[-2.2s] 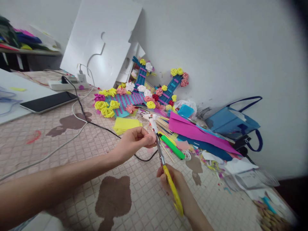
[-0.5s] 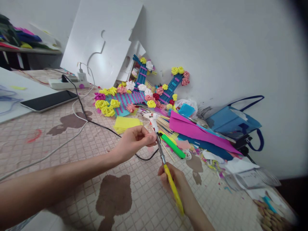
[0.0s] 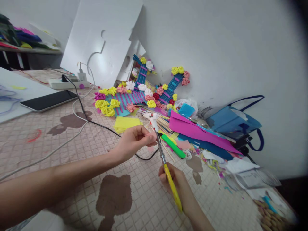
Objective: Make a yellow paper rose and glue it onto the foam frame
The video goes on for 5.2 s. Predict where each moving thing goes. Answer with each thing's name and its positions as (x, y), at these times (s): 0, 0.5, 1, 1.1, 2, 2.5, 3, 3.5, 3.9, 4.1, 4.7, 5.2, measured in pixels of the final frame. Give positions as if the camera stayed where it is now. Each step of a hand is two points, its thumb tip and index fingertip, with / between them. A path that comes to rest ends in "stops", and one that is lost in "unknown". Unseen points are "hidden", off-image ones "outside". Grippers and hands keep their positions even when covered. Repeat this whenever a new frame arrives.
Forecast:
scissors with yellow and red handles: (165, 166) (173, 162) (177, 163) (178, 162) (163, 165) (162, 165) (161, 164) (172, 161) (177, 161) (178, 162) (176, 161) (173, 162)
small pink paper piece: (154, 136) (156, 146) (162, 160) (163, 160) (154, 137) (154, 136) (153, 136) (159, 151) (161, 159) (163, 160) (161, 162) (159, 152)
left hand: (157, 137)/(149, 139) (160, 145)/(154, 150) (165, 161)/(159, 164) (165, 163)/(159, 164) (155, 138)/(152, 141) (155, 138)/(153, 141) (156, 138)/(153, 141) (161, 151)/(155, 152) (163, 159)/(161, 161) (162, 161)/(167, 152) (166, 167)/(160, 166) (161, 152)/(156, 154)
right hand: (157, 172)/(162, 179) (160, 168)/(157, 166) (161, 166)/(161, 168) (162, 166)/(163, 167) (157, 169)/(154, 176) (153, 169)/(156, 175) (154, 168)/(156, 175) (162, 164)/(158, 167) (163, 164)/(164, 170) (166, 166)/(168, 172) (163, 164)/(164, 168) (165, 164)/(162, 173)

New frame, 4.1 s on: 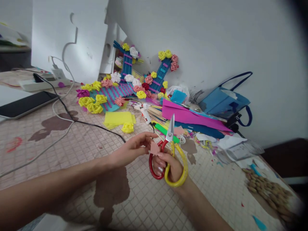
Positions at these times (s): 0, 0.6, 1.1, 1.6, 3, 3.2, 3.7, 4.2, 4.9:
scissors with yellow and red handles: (169, 148) (168, 147) (165, 149) (157, 152) (157, 154) (157, 153) (157, 153) (157, 153) (160, 150)
small pink paper piece: (154, 148) (153, 150) (150, 141) (142, 127) (142, 128) (142, 127) (140, 125) (140, 124) (144, 136)
left hand: (153, 149)/(158, 140) (157, 154)/(152, 154) (151, 141)/(147, 144) (143, 126)/(139, 130) (142, 126)/(140, 130) (142, 126)/(140, 130) (140, 123)/(139, 129) (139, 121)/(137, 126) (147, 134)/(143, 139)
right hand: (157, 153)/(161, 159) (155, 152)/(157, 155) (157, 151)/(156, 160) (148, 158)/(153, 165) (147, 161)/(155, 165) (147, 161)/(155, 165) (147, 160)/(154, 165) (148, 161)/(155, 165) (154, 155)/(149, 158)

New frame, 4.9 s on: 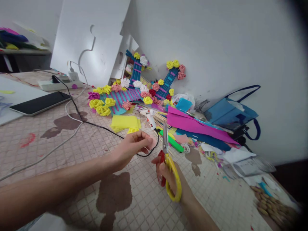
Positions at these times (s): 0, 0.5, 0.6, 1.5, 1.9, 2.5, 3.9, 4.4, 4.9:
scissors with yellow and red handles: (166, 157) (172, 156) (173, 156) (166, 161) (166, 161) (166, 162) (172, 154) (165, 159) (162, 160)
small pink paper piece: (151, 142) (158, 155) (157, 155) (150, 137) (150, 137) (150, 138) (158, 154) (153, 138) (150, 133)
left hand: (155, 140)/(150, 145) (161, 154)/(155, 157) (162, 155)/(155, 158) (154, 137)/(147, 140) (154, 137)/(147, 139) (154, 138)/(148, 141) (161, 155)/(155, 156) (154, 138)/(148, 141) (151, 135)/(147, 138)
right hand: (160, 162)/(153, 165) (158, 161)/(160, 165) (159, 162)/(160, 165) (161, 166)/(162, 175) (158, 168)/(163, 175) (158, 168)/(166, 176) (159, 159)/(159, 161) (162, 158)/(157, 168) (155, 162)/(157, 173)

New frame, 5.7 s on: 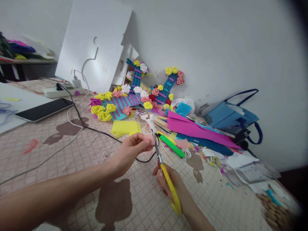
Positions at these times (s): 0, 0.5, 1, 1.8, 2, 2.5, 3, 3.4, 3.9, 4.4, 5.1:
scissors with yellow and red handles: (163, 166) (163, 167) (175, 162) (193, 156) (200, 165) stops
small pink paper piece: (150, 139) (150, 140) (145, 134) (150, 150) stops
stack of yellow paper sheets: (125, 128) (125, 128) (125, 128) (125, 128) (125, 128) (125, 128) (125, 128) (125, 128) (128, 127) (128, 128) (105, 154)
left hand: (151, 141)/(147, 143) (151, 141)/(148, 143) (147, 135)/(143, 136) (146, 145)/(149, 143) (144, 143)/(145, 144) (148, 154)/(142, 159) (146, 151)/(142, 156) (126, 123)/(126, 122) (127, 130)/(127, 123) (127, 125)/(127, 122) (104, 143)/(110, 135)

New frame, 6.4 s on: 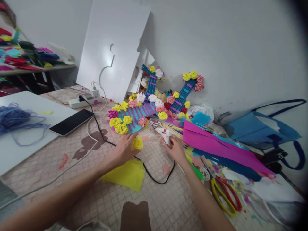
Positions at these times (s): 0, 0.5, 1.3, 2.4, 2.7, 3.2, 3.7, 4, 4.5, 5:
small pink paper piece: (167, 169) (167, 169) (167, 169) (167, 167) (167, 165) (146, 137) (132, 132) stops
yellow paper rose: (138, 144) (126, 134) (129, 143) stops
white hot glue gun: (165, 134) (164, 131) (171, 130) (171, 130) (171, 130) (167, 132) (157, 133) (153, 132) (150, 132) (148, 133)
left hand: (138, 149)/(139, 135) (127, 140)/(127, 128) (157, 160)/(158, 157) (167, 170)/(165, 167) (165, 168)/(166, 168) (145, 137)/(144, 139) (133, 131)/(129, 130) (131, 132)/(131, 132) (132, 132)/(133, 132) (131, 131)/(133, 131)
right hand: (165, 144)/(167, 140) (163, 139)/(162, 137) (168, 138)/(168, 139) (168, 138)/(169, 140) (169, 139)/(169, 140) (165, 140)/(164, 140) (156, 141)/(155, 139) (152, 139)/(152, 136) (149, 139)/(149, 137) (148, 139)/(147, 136)

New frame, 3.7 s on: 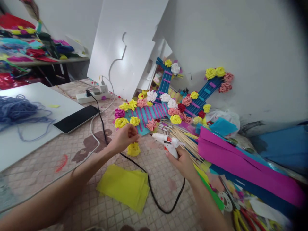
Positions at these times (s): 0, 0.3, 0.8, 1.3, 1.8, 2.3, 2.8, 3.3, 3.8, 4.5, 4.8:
white hot glue gun: (168, 142) (163, 139) (159, 140) (156, 140) (154, 141) (154, 140) (159, 139) (173, 140) stops
left hand: (139, 136)/(135, 135) (137, 137)/(137, 137) (138, 136)/(139, 136) (137, 135)/(139, 135) (134, 136)/(137, 136) (136, 138)/(138, 137) (139, 138)/(141, 138) (138, 137)/(138, 137) (140, 136)/(141, 137) stops
right hand: (166, 152)/(165, 148) (161, 148)/(161, 144) (158, 148)/(157, 144) (156, 148)/(156, 143) (154, 148)/(155, 147) (155, 147)/(156, 146) (158, 148)/(158, 143) (170, 148)/(168, 143) (170, 148)/(168, 142) stops

